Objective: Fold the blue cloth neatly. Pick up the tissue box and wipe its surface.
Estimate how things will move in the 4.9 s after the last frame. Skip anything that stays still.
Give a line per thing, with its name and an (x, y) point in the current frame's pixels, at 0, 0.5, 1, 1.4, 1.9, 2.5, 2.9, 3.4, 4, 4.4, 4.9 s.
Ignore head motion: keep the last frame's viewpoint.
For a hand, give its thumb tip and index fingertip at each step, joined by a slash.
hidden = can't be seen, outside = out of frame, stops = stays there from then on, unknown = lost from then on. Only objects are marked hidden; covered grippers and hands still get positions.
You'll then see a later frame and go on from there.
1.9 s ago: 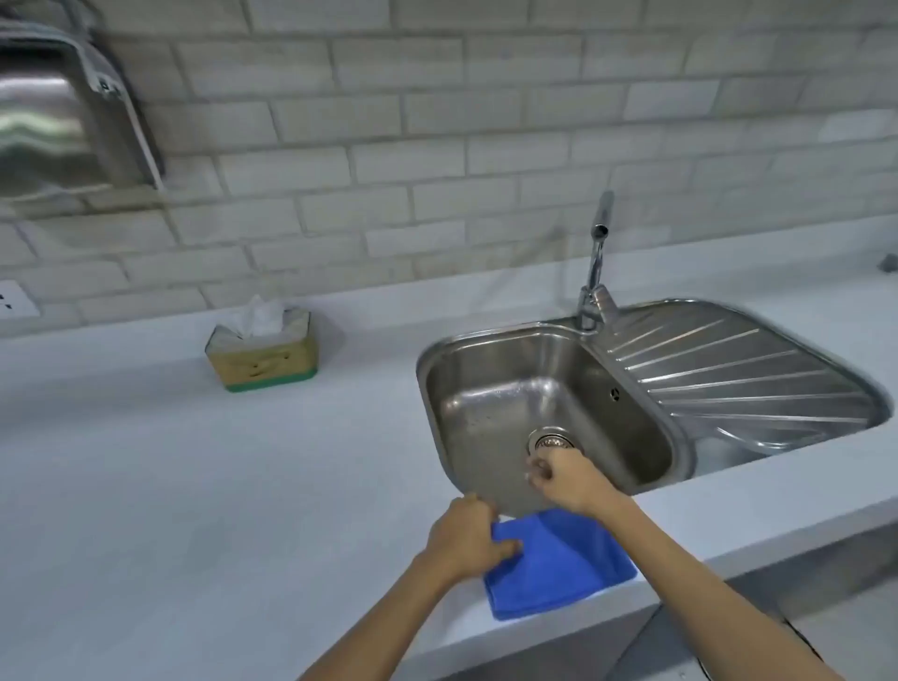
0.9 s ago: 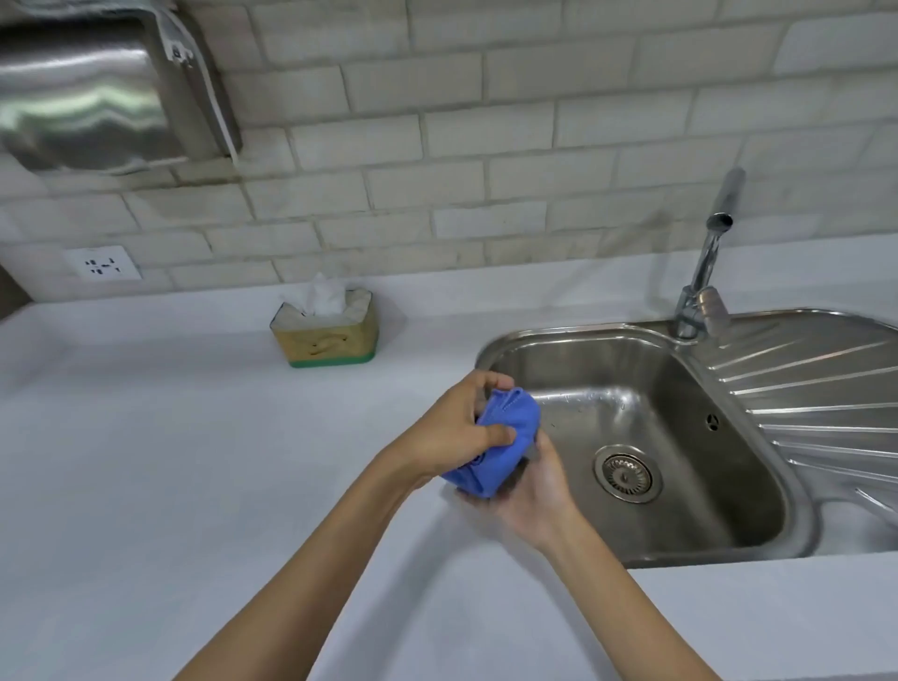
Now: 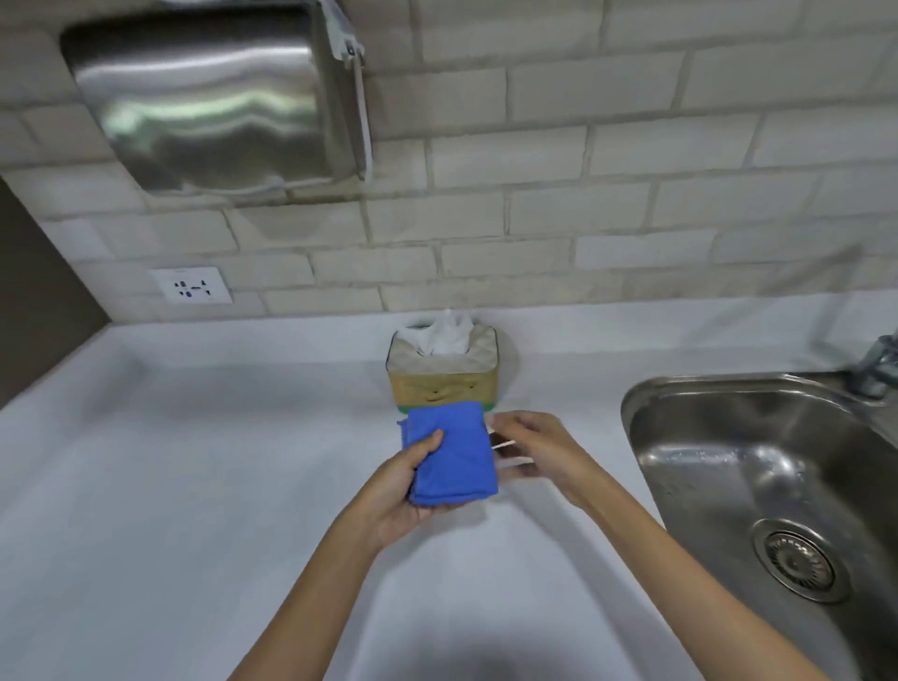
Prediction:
blue cloth: (450, 454) (359, 377) (373, 402) (369, 481) (368, 523) (370, 517) (396, 503) (422, 517) (432, 563) (439, 554) (433, 503)
tan tissue box with green base: (443, 368) (443, 368) (447, 389) (467, 483) (476, 535) (479, 521) (482, 512) stops
left hand: (444, 433)/(463, 435) (364, 361)/(362, 368) (380, 391)/(384, 396) (380, 450)/(388, 466) (378, 485)/(386, 510) (382, 474)/(390, 508) (420, 513)/(381, 461) (450, 540)/(435, 477) (458, 600)/(450, 529) (466, 587)/(465, 514) (473, 495)/(445, 454)
right hand: (484, 417)/(477, 426) (496, 359)/(498, 355) (499, 387)/(492, 367) (546, 457)/(531, 459) (561, 491)/(555, 492) (534, 599)/(540, 455) (535, 579)/(532, 453) (532, 573)/(526, 463) stops

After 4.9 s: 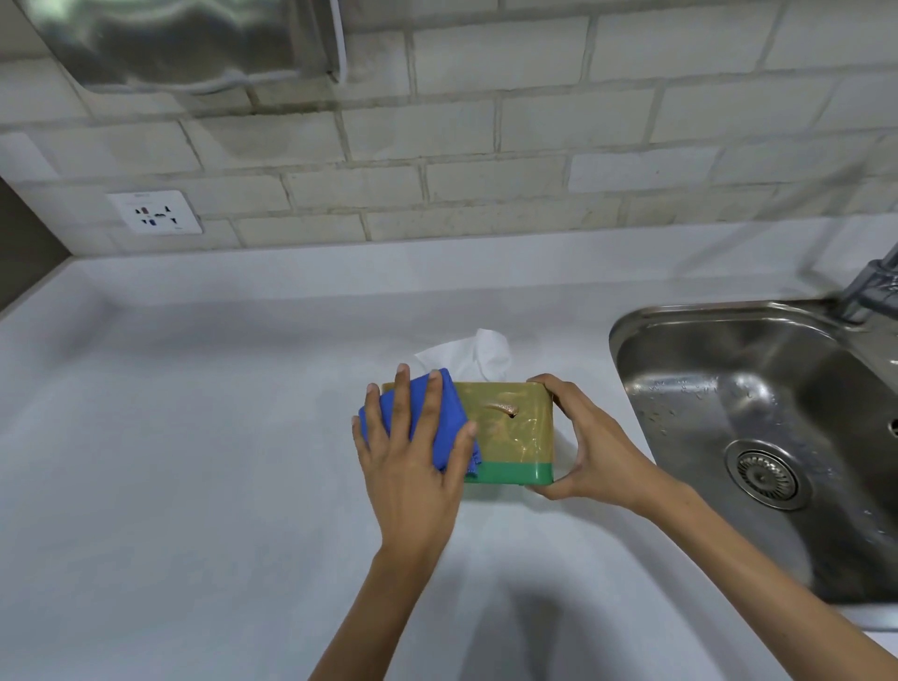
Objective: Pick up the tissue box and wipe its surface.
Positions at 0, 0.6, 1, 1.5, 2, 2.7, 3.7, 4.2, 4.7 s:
blue cloth: (424, 421) (436, 420) (445, 420) (475, 430) (478, 446) (421, 435) (414, 413) (438, 428) (433, 465)
tan tissue box with green base: (471, 431) (467, 435) (467, 432) (465, 436) (463, 432) (466, 430) (464, 425) (459, 400) (458, 401)
left hand: (465, 410)/(436, 376) (479, 427)/(468, 380) (486, 430)/(479, 381) (513, 451)/(516, 401) (509, 473)/(521, 426) (447, 442)/(435, 398) (435, 414)/(408, 376) (435, 417)/(405, 388) (438, 418)/(419, 415)
right hand: (521, 484)/(520, 384) (524, 488)/(520, 389) (523, 485)/(522, 386) (526, 485)/(522, 386) (525, 484)/(520, 384) (520, 488)/(520, 388) (511, 487)/(515, 382) (475, 476)/(476, 387) (476, 478)/(461, 423)

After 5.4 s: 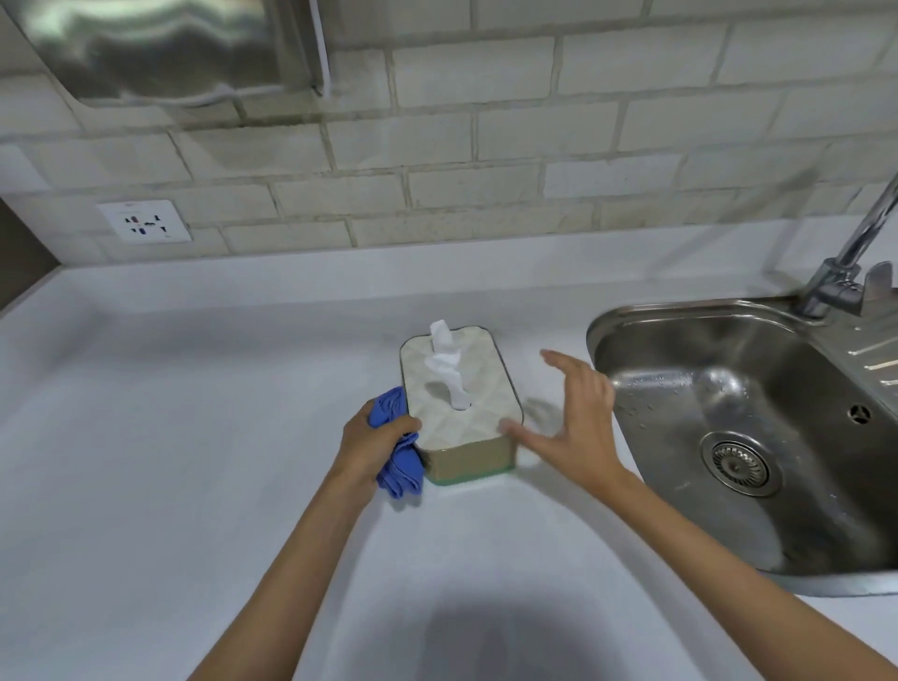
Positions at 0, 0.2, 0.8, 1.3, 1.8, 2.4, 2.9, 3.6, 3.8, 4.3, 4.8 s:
blue cloth: (397, 445) (385, 414) (428, 481) (368, 431) (371, 439) (363, 422) (367, 423) (358, 407) (399, 397) (403, 433) (407, 433)
left hand: (417, 422)/(407, 406) (411, 406)/(409, 383) (422, 449)/(409, 440) (374, 403)/(376, 396) (378, 388)/(387, 387) (392, 367)/(392, 398) (381, 365)/(389, 389) (347, 372)/(351, 358) (431, 395)/(405, 352) (424, 438)/(417, 405) (430, 445)/(423, 408)
right hand: (499, 417)/(536, 352) (536, 350)/(547, 332) (533, 343)/(508, 358) (541, 412)/(530, 391) (531, 395)/(522, 375) (531, 365)/(526, 376) (526, 361)/(498, 377) (516, 459)/(521, 357) (517, 458)/(516, 367) stops

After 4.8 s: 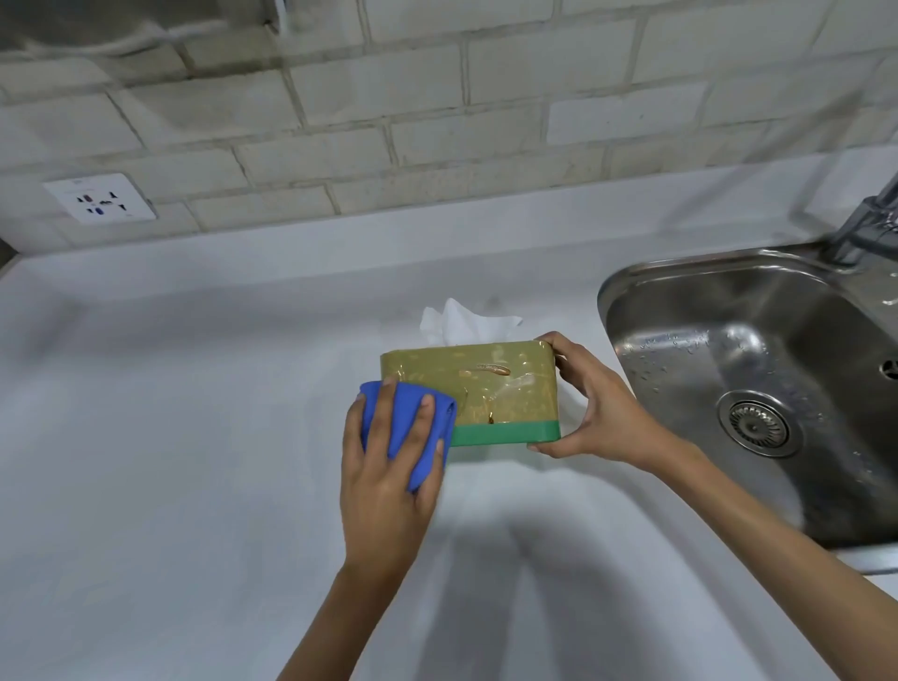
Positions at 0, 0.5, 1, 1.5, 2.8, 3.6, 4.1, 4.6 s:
blue cloth: (408, 428) (423, 424) (427, 418) (434, 426) (510, 370) (442, 399) (513, 392) (391, 392)
left hand: (435, 441)/(424, 399) (442, 439)/(435, 397) (446, 440)/(444, 390) (459, 449)/(459, 404) (541, 400)/(543, 361) (463, 409)/(453, 373) (553, 422)/(547, 380) (392, 377)/(365, 351)
right hand: (529, 443)/(527, 351) (528, 442)/(526, 352) (528, 444)/(527, 354) (528, 444)/(526, 353) (531, 443)/(529, 347) (526, 447)/(529, 356) (527, 437)/(531, 349) (514, 460)/(524, 362)

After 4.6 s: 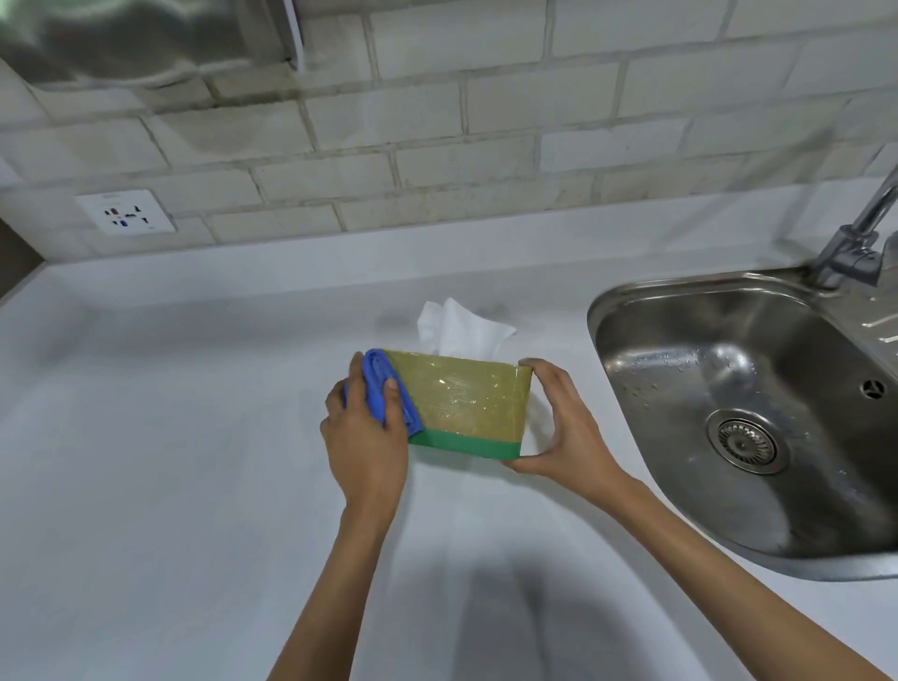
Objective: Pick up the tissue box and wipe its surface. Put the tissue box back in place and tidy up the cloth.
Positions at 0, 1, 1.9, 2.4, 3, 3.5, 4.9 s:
blue cloth: (384, 393) (396, 456) (372, 504) (527, 476) (574, 455) (687, 478) (775, 623)
left hand: (386, 379)/(362, 355) (384, 419)/(388, 419) (349, 470)/(381, 477) (541, 493)/(544, 486) (566, 428)/(576, 451) (632, 449)/(630, 475) (609, 485)/(603, 490)
right hand: (500, 461)/(509, 368) (510, 388)/(527, 339) (460, 518)/(476, 445) (530, 515)/(515, 504) (618, 445)/(603, 440) (792, 433)/(764, 465) (729, 464)/(715, 449)

